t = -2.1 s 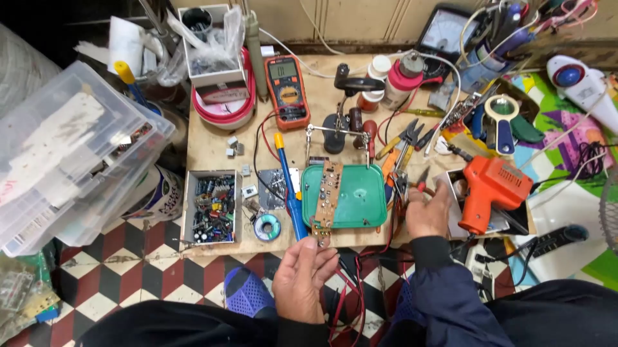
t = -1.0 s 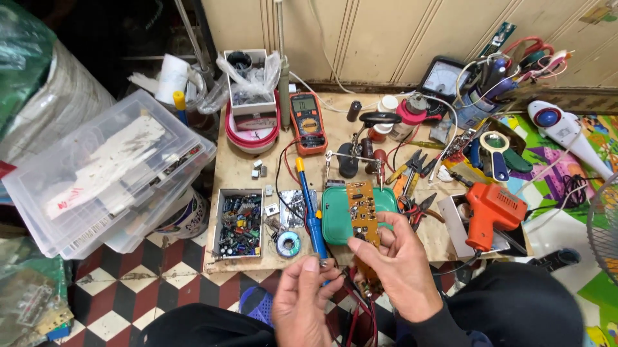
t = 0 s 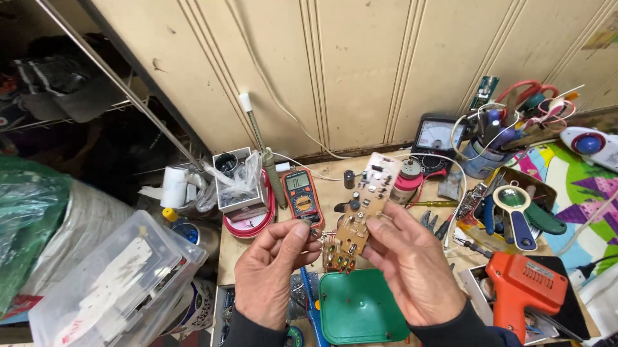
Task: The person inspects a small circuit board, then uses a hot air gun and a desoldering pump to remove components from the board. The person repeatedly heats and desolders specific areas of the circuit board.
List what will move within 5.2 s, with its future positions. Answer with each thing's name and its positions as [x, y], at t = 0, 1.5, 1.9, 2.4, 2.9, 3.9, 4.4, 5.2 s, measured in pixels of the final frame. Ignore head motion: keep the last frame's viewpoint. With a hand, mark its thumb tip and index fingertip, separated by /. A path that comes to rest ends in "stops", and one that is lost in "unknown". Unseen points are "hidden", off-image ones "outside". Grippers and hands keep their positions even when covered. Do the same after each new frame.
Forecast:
brown and green circuit board: [365, 206] [341, 285] [333, 270] [339, 266] stops
small electronic component: [315, 232] hidden [315, 255] [323, 250] stops
left hand: [303, 228]/[305, 225] [311, 271]/[314, 270] [306, 253]/[310, 245] [314, 251]/[317, 244] [315, 251]/[317, 245] [318, 257]/[319, 253] stops
right hand: [371, 225]/[385, 205] [371, 280]/[343, 261] [354, 251]/[329, 243] [357, 253]/[331, 245] [355, 260]/[333, 248] [358, 262]/[338, 244] [357, 267]/[340, 248] [353, 267]/[340, 249]

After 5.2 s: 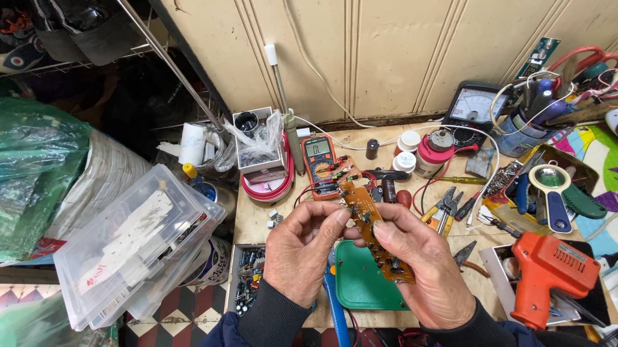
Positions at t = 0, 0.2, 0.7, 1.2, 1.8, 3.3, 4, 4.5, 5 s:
left hand: [344, 214]/[344, 214] [344, 216]/[343, 213] [346, 219]/[344, 217] [355, 229]/[352, 231] [359, 230]/[352, 232] [350, 229]/[351, 221] [351, 232]/[351, 223] [352, 232]/[353, 225] [349, 233]/[350, 228]
right hand: [380, 228]/[365, 210] [375, 233]/[364, 213] [367, 244]/[359, 215] [370, 248]/[366, 214] [369, 252]/[369, 225] [357, 254]/[358, 223] stops

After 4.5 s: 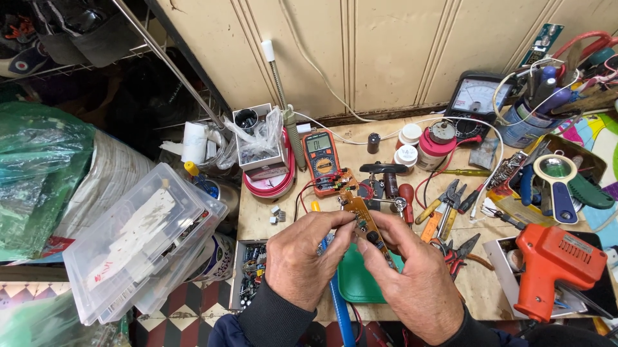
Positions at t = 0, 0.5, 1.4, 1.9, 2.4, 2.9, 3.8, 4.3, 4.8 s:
brown and green circuit board: [365, 225] [363, 225] [364, 226] [363, 226] [361, 227] [369, 234] [399, 226] [408, 216] [415, 216]
small electronic component: hidden hidden hidden hidden hidden hidden [340, 221] [357, 230] hidden
left hand: [350, 223]/[351, 216] [348, 225]/[349, 220] [348, 228]/[349, 220] [349, 226]/[350, 221] [346, 227]/[348, 222] [348, 224]/[349, 220] [329, 227]/[337, 228] [346, 231]/[350, 235] [359, 259]/[359, 258]
right hand: [360, 246]/[361, 217] [359, 249]/[361, 217] [363, 247]/[359, 219] [359, 251]/[362, 218] [358, 253]/[358, 215] [366, 242]/[355, 217] [399, 233]/[390, 194] [403, 230]/[398, 197] [413, 229]/[409, 187]

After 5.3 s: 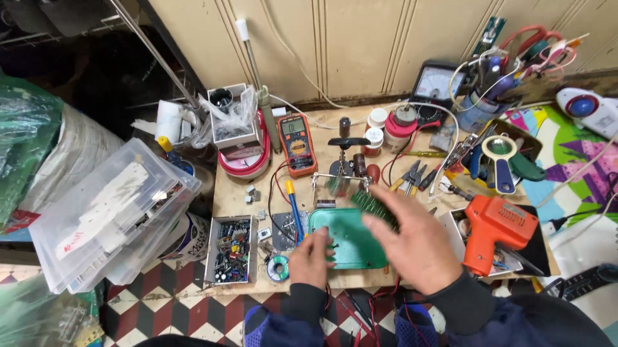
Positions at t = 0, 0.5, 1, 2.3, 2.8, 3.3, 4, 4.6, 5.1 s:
brown and green circuit board: [368, 202] [293, 221] [285, 221] [309, 221] [315, 217] [318, 217] [323, 227] [320, 230] [319, 233]
helping-hands stand with magnifier: [345, 172] [345, 172] [337, 171] [341, 175] [346, 176] [347, 177] [348, 183] [340, 187] [340, 187]
left hand: [322, 232]/[333, 237] [274, 226]/[274, 222] [263, 233]/[250, 237] [290, 228]/[280, 224] [296, 225]/[288, 220] [304, 218]/[292, 219] [312, 236]/[292, 235] [305, 236]/[292, 230] [311, 247]/[290, 241]
right hand: [365, 221]/[371, 187] [341, 205]/[340, 200] [314, 196]/[316, 201] [318, 195]/[322, 200] [319, 197]/[323, 201] [324, 197]/[327, 205] [325, 205]/[328, 213] [334, 203]/[337, 199] [348, 256]/[348, 244]

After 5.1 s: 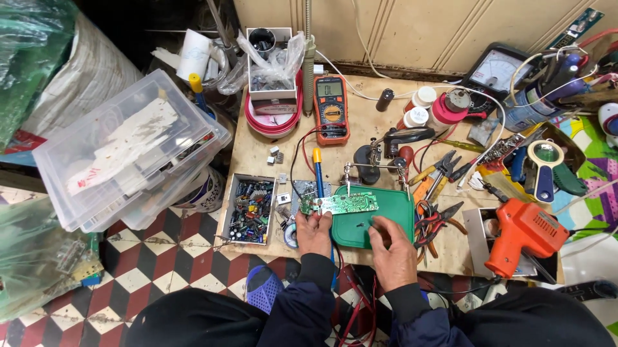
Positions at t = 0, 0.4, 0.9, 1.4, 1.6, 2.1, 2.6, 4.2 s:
blue and yellow desoldering pump: [323, 214] [323, 214] [323, 214] [323, 214] [323, 214] [323, 214] [318, 221] [317, 326]
left hand: [328, 215]/[304, 206] [328, 214]/[297, 212] [328, 213]/[309, 206] [310, 208]/[301, 209] [308, 242]/[309, 235] [300, 260]/[299, 259] [327, 259]/[312, 252] outside
right hand: [372, 232]/[373, 220] [361, 233]/[360, 211] [359, 234]/[359, 211] [384, 238]/[395, 208] [414, 240]/[426, 213] [412, 254]/[422, 231] [402, 263]/[407, 233] [333, 293]/[323, 272]

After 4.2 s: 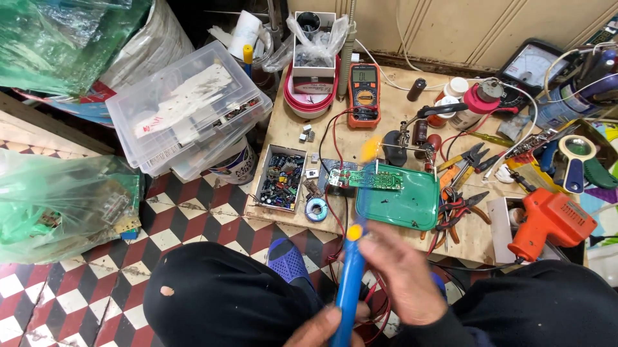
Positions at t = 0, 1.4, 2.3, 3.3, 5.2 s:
blue and yellow desoldering pump: [353, 255] [370, 296] [368, 291] [396, 110] [255, 178]
orange soldering gun: [553, 220] [553, 220] [553, 220] [553, 220] [580, 242]
left hand: [340, 304]/[357, 300] [318, 215]/[324, 206] [333, 215]/[327, 215] [410, 209]/[434, 100] [271, 86]/[272, 103]
right hand: [364, 244]/[354, 229] [420, 309]/[386, 289] [411, 268]/[368, 278] [478, 203]/[450, 201] [550, 253]/[560, 269]

